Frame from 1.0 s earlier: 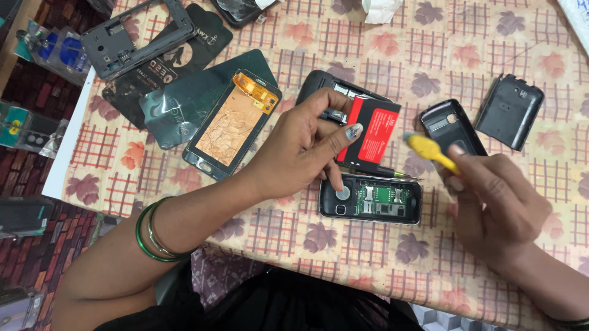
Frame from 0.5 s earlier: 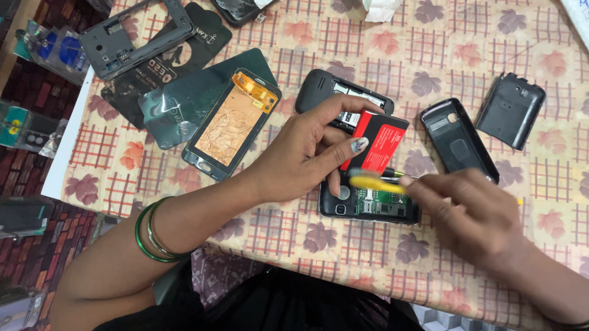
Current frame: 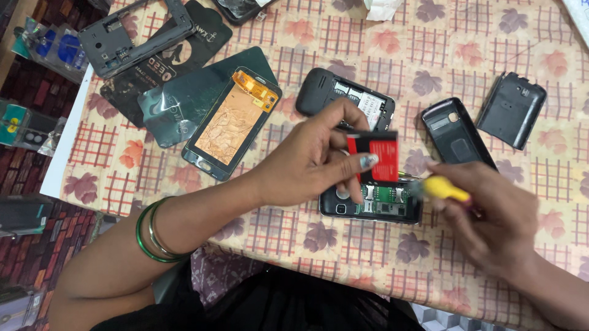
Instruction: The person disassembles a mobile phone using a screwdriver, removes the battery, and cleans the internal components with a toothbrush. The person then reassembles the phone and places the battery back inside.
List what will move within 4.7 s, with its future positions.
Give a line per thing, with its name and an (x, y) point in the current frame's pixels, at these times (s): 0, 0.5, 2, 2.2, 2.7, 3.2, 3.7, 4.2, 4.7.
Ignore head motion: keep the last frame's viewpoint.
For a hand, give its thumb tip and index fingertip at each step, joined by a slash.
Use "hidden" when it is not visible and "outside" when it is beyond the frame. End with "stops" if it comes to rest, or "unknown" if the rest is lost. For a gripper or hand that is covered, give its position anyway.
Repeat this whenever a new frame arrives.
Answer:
red and black phone battery: (374, 157) (395, 209) (382, 181) (378, 185) (378, 186) (386, 191) (385, 196) (397, 215) (447, 177)
yellow toothbrush: (467, 200) (452, 253) (434, 214) (446, 196) (446, 190) (458, 227) (453, 233) (444, 241) (489, 219)
left hand: (365, 161)/(361, 139) (378, 230)/(403, 180) (369, 219)/(403, 146) (367, 222)/(403, 148) (370, 226)/(404, 151) (378, 220)/(392, 160) (375, 256)/(408, 157) (418, 229)/(430, 226) (395, 219)/(407, 167)
right hand: (433, 195)/(434, 174) (421, 216)/(425, 205) (405, 222)/(405, 198) (423, 191)/(417, 175) (433, 185)/(427, 168) (416, 215)/(429, 188) (408, 232)/(420, 190) (407, 235)/(430, 176) (424, 197)/(453, 152)

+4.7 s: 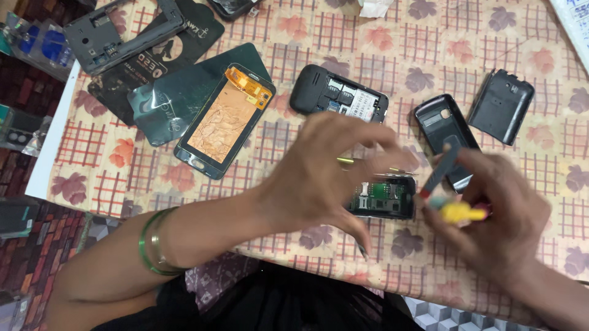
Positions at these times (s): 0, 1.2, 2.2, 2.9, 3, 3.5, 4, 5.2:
red and black phone battery: (440, 172) (388, 201) (383, 191) (391, 179) (391, 187) (388, 188) (389, 203) (382, 201)
yellow toothbrush: (480, 213) (451, 224) (457, 227) (463, 234) (463, 235) (460, 201) (457, 227) (430, 237)
left hand: (391, 215)/(405, 163) (331, 239)/(369, 172) (367, 198)/(374, 180) (374, 196)/(369, 165) (380, 205)/(368, 177) (371, 209)/(391, 159) (337, 229)/(364, 160) (334, 224)/(342, 176)
right hand: (417, 192)/(447, 147) (417, 220)/(400, 187) (398, 216)/(435, 173) (413, 217)/(429, 181) (417, 210)/(431, 176) (409, 223)/(414, 172) (416, 238)/(410, 189) (414, 225)/(383, 199)

